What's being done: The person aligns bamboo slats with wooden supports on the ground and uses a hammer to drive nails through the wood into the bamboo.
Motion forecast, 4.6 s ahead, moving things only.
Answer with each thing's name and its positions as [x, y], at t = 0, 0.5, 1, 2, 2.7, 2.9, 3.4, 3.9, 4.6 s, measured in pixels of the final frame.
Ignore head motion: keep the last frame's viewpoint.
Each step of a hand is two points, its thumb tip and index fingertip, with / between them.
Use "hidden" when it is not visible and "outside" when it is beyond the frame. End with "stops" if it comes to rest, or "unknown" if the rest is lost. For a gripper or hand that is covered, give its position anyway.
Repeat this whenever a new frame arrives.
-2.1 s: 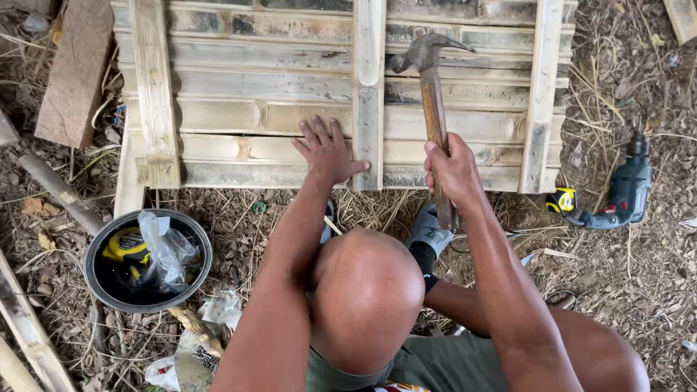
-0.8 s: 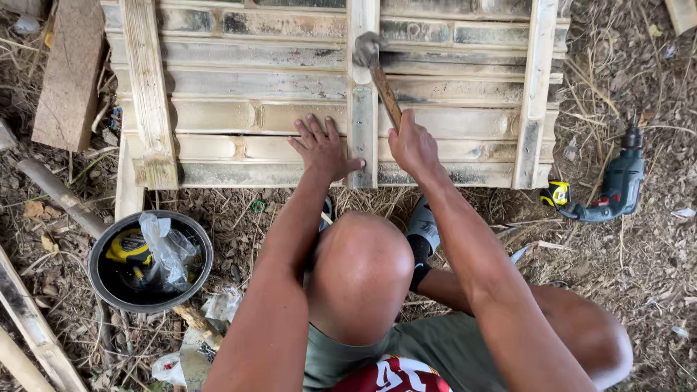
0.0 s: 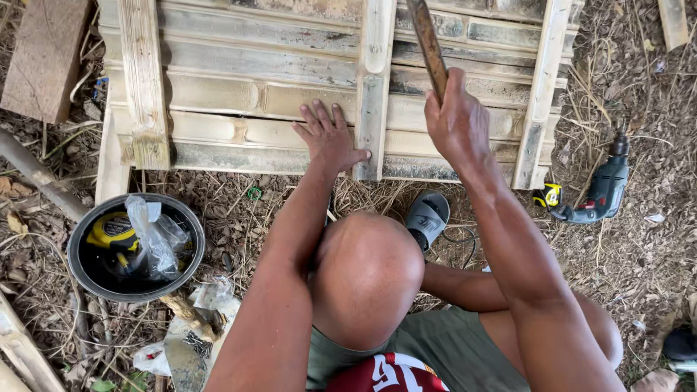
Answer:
claw hammer with wooden handle: [426, 38] [402, 106] [367, 79] [439, 35] [409, 77] [429, 60] [406, 75] [415, 23] outside
left hand: [368, 160]/[332, 106] [367, 151]/[333, 110] [370, 134]/[330, 89] [365, 133]/[327, 89] [365, 133]/[327, 85] [364, 136]/[327, 90] [363, 132]/[326, 85] stops
right hand: [434, 97]/[443, 90] [404, 157]/[415, 149] [395, 127]/[407, 123] [430, 89]/[423, 104] [412, 104]/[408, 117] [432, 97]/[417, 116] [410, 113]/[401, 132] [424, 78]/[434, 80] [448, 17]/[466, 12]

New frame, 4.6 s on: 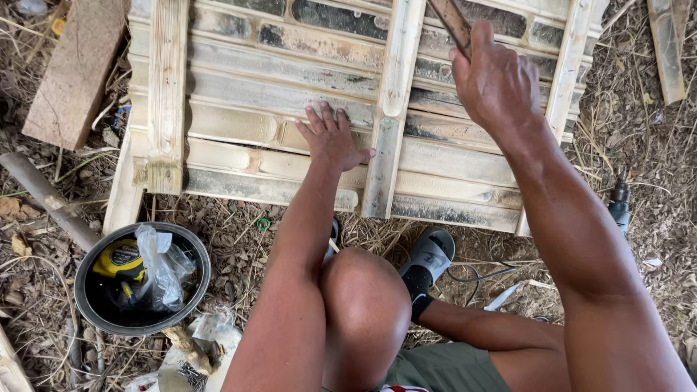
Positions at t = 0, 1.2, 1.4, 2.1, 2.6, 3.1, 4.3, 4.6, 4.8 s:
claw hammer with wooden handle: [451, 20] [438, 37] [445, 26] [426, 118] [467, 231] [511, 274] [547, 264] [550, 226] [528, 191]
bamboo slat panel with cross supports: [370, 89] [370, 89] [370, 89] [370, 89] [370, 89] [370, 89] [364, 110] [357, 109] [352, 87]
left hand: [373, 156]/[338, 111] [371, 158]/[337, 111] [372, 159]/[338, 113] [372, 157]/[339, 110] [349, 212]/[338, 200] [349, 205]/[353, 210] [267, 205]/[276, 204] [269, 200]/[280, 197] [263, 183]/[274, 175]
right hand: [460, 60]/[476, 57] [471, 79]/[485, 70] [467, 72]/[479, 69] [420, 152]/[427, 155] [449, 245]/[445, 247] [489, 273]/[482, 273] [527, 258]/[521, 263] [557, 228]/[533, 221] [510, 215]/[496, 216]

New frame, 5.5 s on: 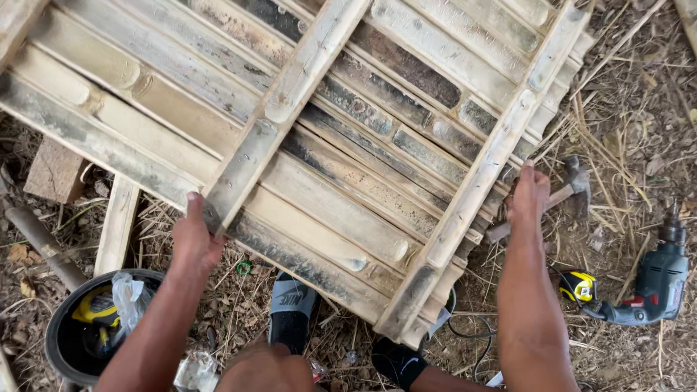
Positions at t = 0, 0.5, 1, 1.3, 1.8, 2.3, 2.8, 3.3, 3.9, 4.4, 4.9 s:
bamboo slat panel with cross supports: [305, 109] [355, 82] [338, 91] [314, 113] [308, 102] [317, 112] [388, 116] [435, 156] [390, 129] [342, 139] [330, 108]
left hand: [188, 198]/[213, 205] [166, 87]/[165, 96] [195, 157]/[202, 171] [118, 129]/[107, 140] [272, 270]/[286, 279] [239, 254]/[257, 249] [259, 217]/[263, 214] [259, 208]/[258, 198] [166, 206]/[159, 195] [99, 219]/[103, 228] [252, 225]/[265, 229]
right hand: [532, 163]/[535, 172] [506, 131]/[502, 137] [462, 171]/[452, 168] [375, 264]/[368, 265] [535, 133]/[540, 135] [510, 109]/[524, 115] [580, 167]/[580, 177] [600, 262]/[606, 273] [393, 265]/[388, 261] [252, 294]/[249, 292] [507, 269]/[499, 268]

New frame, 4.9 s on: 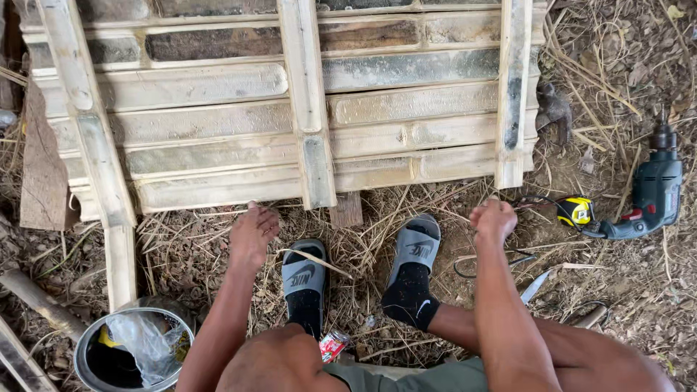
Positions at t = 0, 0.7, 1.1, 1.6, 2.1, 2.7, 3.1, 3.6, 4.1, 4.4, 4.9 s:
claw hammer with wooden handle: [550, 112] [523, 152] [508, 173] [489, 249] [398, 214] [395, 243] [319, 322] [446, 189] [420, 205] [417, 210] [405, 183]
bamboo slat panel with cross supports: [300, 82] [313, 105] [312, 106] [296, 75] [322, 140] stops
left hand: [252, 203]/[265, 207] [266, 196]/[276, 196] [291, 203]/[296, 201] [288, 208]/[296, 212] [263, 241]/[254, 237] [251, 266]/[241, 256] [178, 290]/[192, 190] [220, 336]/[214, 331] [317, 218]/[286, 161] [316, 216]/[285, 162] [312, 214]/[286, 158]
right hand: [492, 196]/[484, 199] [471, 167]/[482, 174] [489, 177]/[486, 176] [469, 283]/[469, 284] [403, 260]/[413, 247] [382, 283]/[388, 269] outside/[354, 352] [429, 251]/[438, 233] [424, 252]/[435, 233] [414, 241]/[421, 230] [398, 207]/[405, 212]

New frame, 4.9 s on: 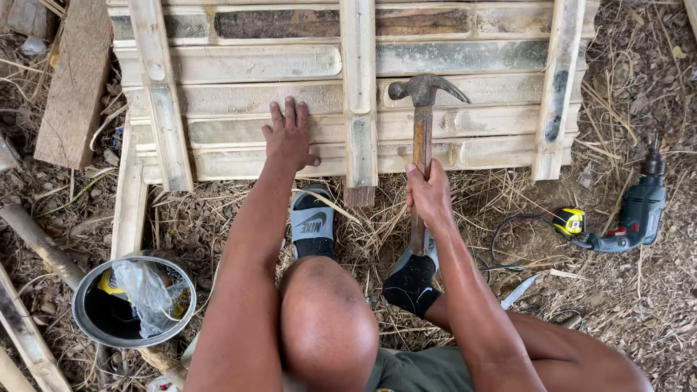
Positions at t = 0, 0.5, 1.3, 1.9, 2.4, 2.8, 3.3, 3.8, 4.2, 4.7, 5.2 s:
claw hammer with wooden handle: [421, 144] [439, 123] [430, 164] [409, 175] [420, 174] [422, 163] [432, 127] [442, 120] [401, 137] [393, 135] [414, 130]
right hand: [410, 166]/[414, 173] [422, 145]/[422, 153] [421, 181]/[427, 185] [402, 215]/[416, 197] [405, 201]/[413, 204] [408, 193]/[412, 199] [415, 160]/[418, 166] [416, 160]/[416, 165] [388, 164]/[393, 168] [392, 177]/[404, 173] [412, 166]/[424, 157]

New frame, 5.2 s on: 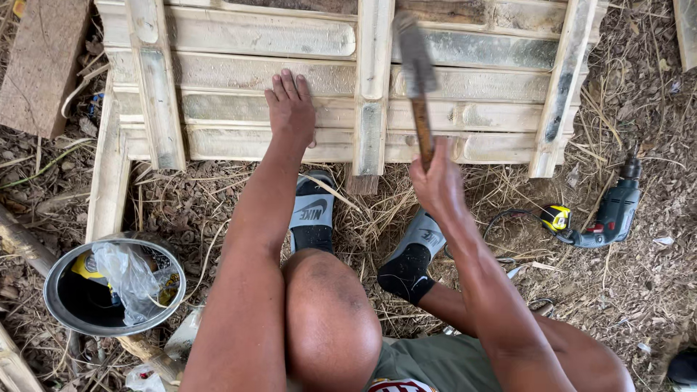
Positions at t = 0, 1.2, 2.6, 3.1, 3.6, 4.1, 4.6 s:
claw hammer with wooden handle: [421, 120] [422, 121] [447, 67] [461, 54] [419, 46] [426, 76] [439, 39]
right hand: [418, 156]/[429, 148] [414, 149]/[410, 151] [428, 110]/[437, 110] [440, 101]/[449, 101] [441, 91]/[446, 88] [421, 116]/[428, 117] [419, 57]/[421, 66]

